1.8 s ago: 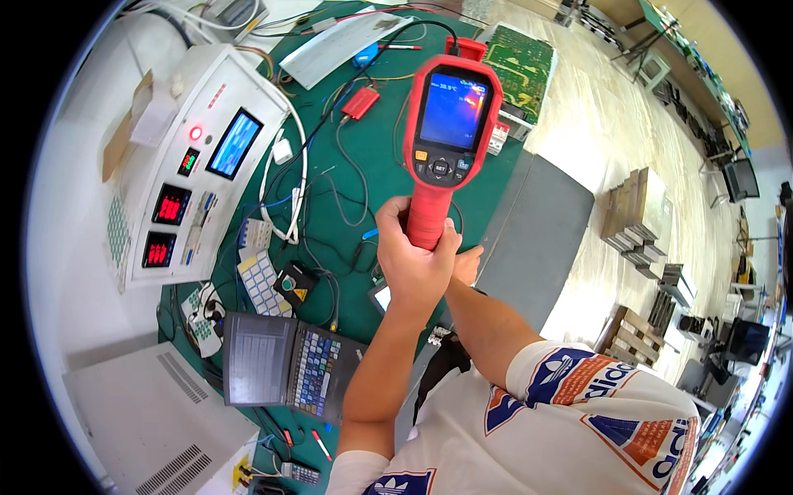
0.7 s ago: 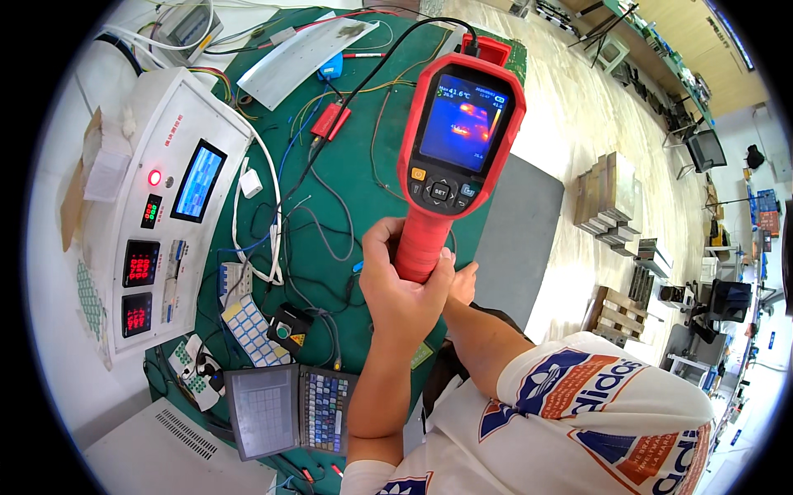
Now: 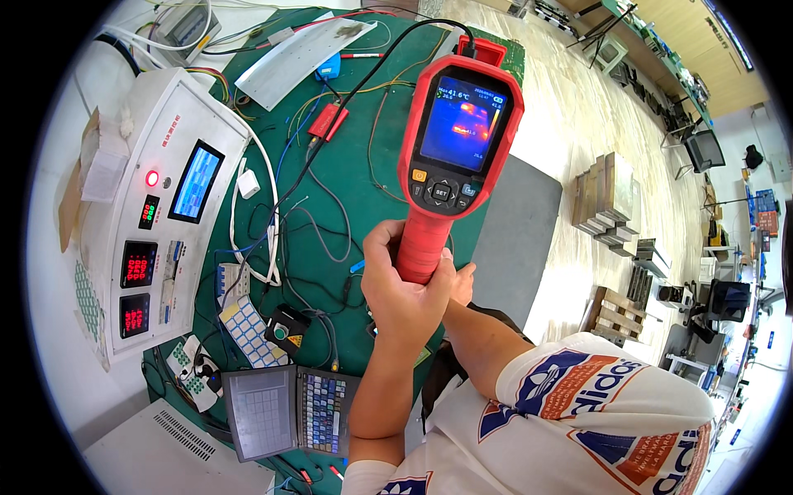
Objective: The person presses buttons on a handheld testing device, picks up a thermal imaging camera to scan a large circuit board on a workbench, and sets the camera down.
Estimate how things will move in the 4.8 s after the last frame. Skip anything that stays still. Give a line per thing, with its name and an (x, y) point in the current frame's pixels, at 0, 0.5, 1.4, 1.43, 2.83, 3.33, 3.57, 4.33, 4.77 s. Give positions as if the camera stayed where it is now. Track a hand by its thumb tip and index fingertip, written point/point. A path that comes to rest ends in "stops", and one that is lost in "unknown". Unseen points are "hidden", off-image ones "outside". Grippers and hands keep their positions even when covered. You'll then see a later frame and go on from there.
red thermal imaging camera: (452, 156) (452, 165) (450, 183) (448, 187) (446, 375) (455, 371) (499, 345) (619, 219) (612, 114)
black charging cable: (357, 87) (357, 87) (357, 87) (357, 87) (331, 328) (307, 359) (255, 317) (347, 351) hidden
right hand: (449, 256)/(466, 268) (447, 256)/(464, 267) (449, 253)/(463, 268) (448, 253)/(463, 267) (454, 423)/(445, 385) (485, 407)/(469, 380) (508, 383)/(504, 367) (618, 273)/(612, 254) (629, 164)/(612, 148)

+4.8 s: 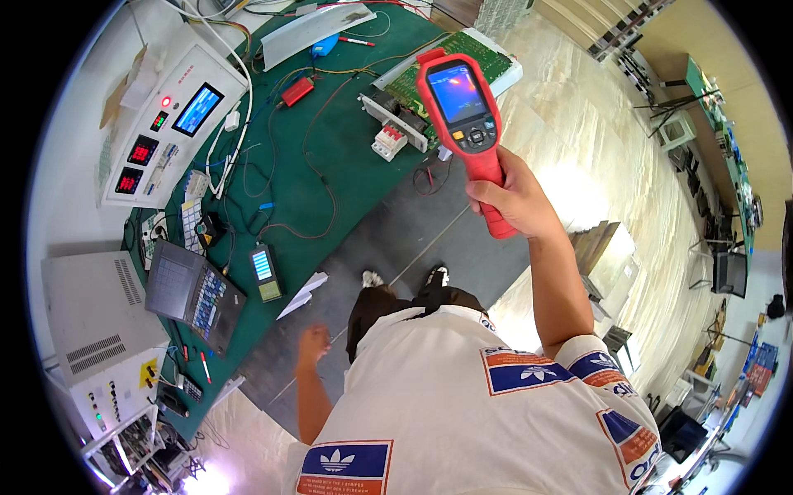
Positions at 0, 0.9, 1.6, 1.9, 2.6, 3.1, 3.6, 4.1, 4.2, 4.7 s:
red thermal imaging camera: (468, 121) (436, 81) (427, 84) (435, 72) (431, 77) (423, 86) stops
left hand: (324, 330)/(327, 331) (360, 274)/(364, 277) (407, 294)/(409, 295) (407, 290)/(408, 291) (406, 292)/(409, 294) (410, 303)/(413, 305) stops
right hand: (469, 185)/(466, 164) (453, 119)/(454, 100) (451, 113)/(448, 95) (457, 99)/(453, 88) (454, 103)/(449, 90) (447, 111)/(443, 97) stops

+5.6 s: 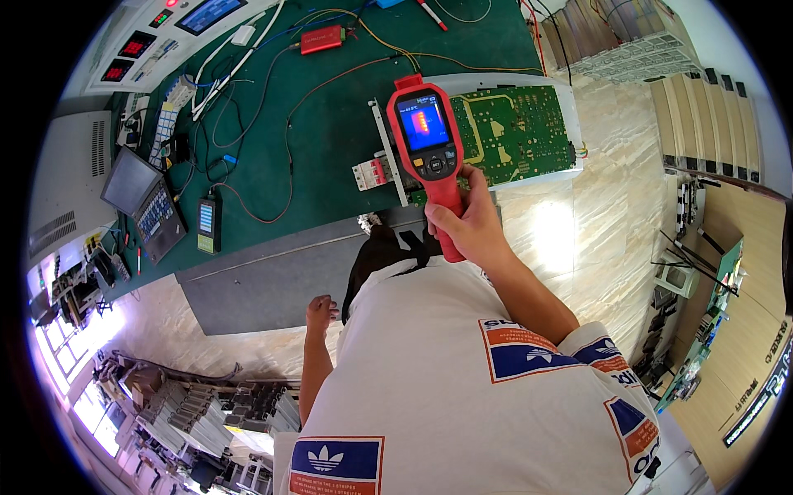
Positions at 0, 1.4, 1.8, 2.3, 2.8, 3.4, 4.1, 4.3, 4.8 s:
red thermal imaging camera: (430, 148) hidden (438, 166) (432, 161) (422, 148) (419, 144) (419, 144) (419, 144) (426, 146)

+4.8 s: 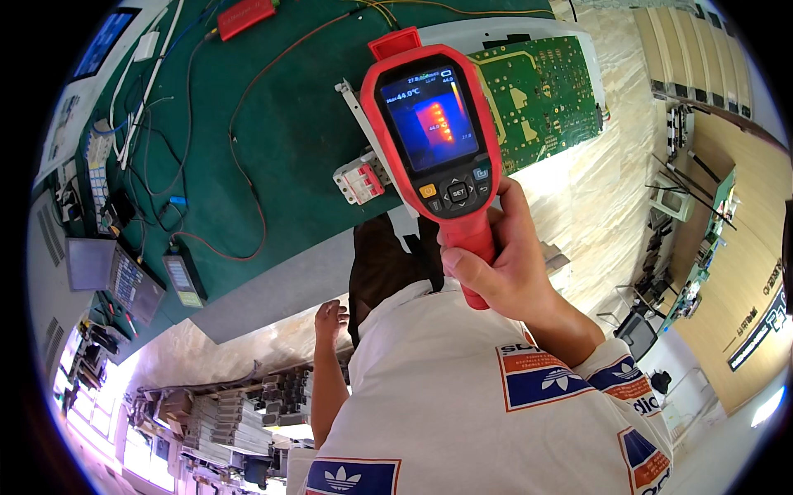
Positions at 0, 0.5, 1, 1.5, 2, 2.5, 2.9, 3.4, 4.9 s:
red thermal imaging camera: (444, 155) (524, 134) (520, 146) (465, 182) (477, 219) (487, 226) (495, 222) (501, 220) (511, 204)
left hand: (337, 304)/(339, 301) (340, 302)/(345, 302) (339, 303)/(343, 301) (338, 301)/(342, 300) (333, 296)/(334, 294) (335, 297)/(338, 293) (341, 299)/(343, 295) (347, 301)/(348, 298) (353, 296)/(355, 292)
right hand: (447, 255)/(468, 182) (527, 224)/(524, 156) (511, 239)/(520, 169) (469, 270)/(483, 205) (482, 294)/(495, 238) (494, 295)/(503, 243) (503, 291)/(509, 239) (508, 288)/(513, 236) (514, 269)/(519, 223)

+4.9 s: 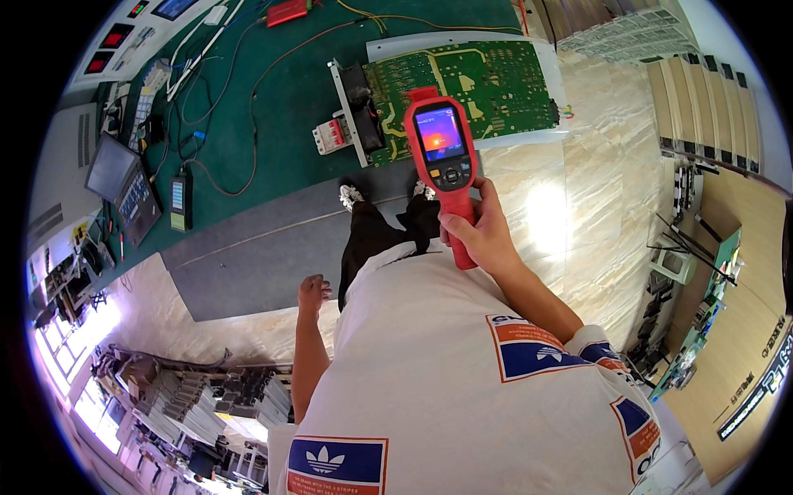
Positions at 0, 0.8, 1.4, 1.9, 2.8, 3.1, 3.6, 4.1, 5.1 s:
red thermal imaging camera: (445, 158) (452, 160) (475, 146) (506, 138) (571, 131) (572, 134) (532, 135) (528, 123) (516, 100)
left hand: (320, 276)/(323, 276) (320, 273)/(323, 272) (326, 273)/(328, 272) (333, 251)/(336, 251) (377, 262)/(379, 262) (379, 259)/(380, 260) (379, 256)/(383, 257) (371, 258)/(375, 258) (364, 251)/(368, 253)
right hand: (443, 218)/(457, 184) (451, 218)/(464, 185) (471, 209)/(487, 175) (503, 199)/(514, 167) (566, 180)/(570, 156) (568, 182)/(573, 158) (539, 191)/(542, 157) (534, 178)/(539, 146) (521, 154)/(525, 128)

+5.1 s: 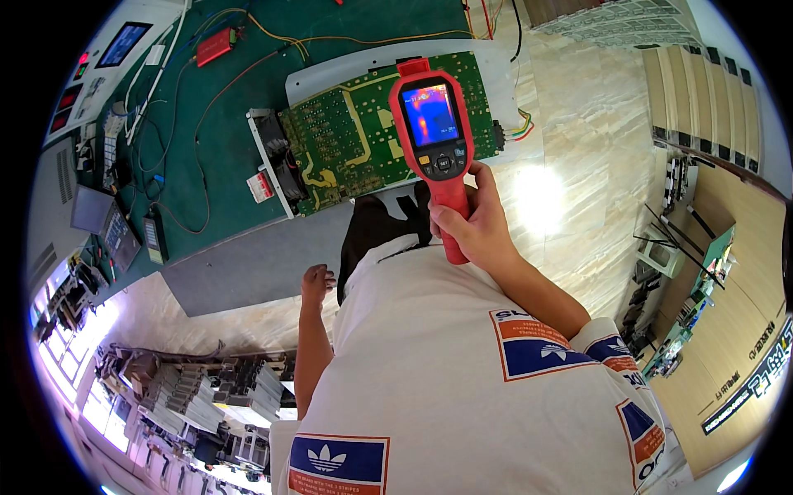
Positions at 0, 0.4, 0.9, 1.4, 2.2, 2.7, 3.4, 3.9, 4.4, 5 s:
red thermal imaging camera: (436, 141) (433, 138) (434, 139) (435, 139) (437, 159) (438, 167) (438, 175) (492, 161) (507, 128) (479, 127)
left hand: (323, 266)/(327, 266) (322, 266)/(325, 264) (322, 265)/(326, 265) (322, 264)/(326, 263) (324, 268)/(328, 268) (326, 272)/(330, 271) (327, 271)/(331, 270) (329, 270)/(333, 270) (354, 274)/(358, 273) (356, 281)/(360, 279)

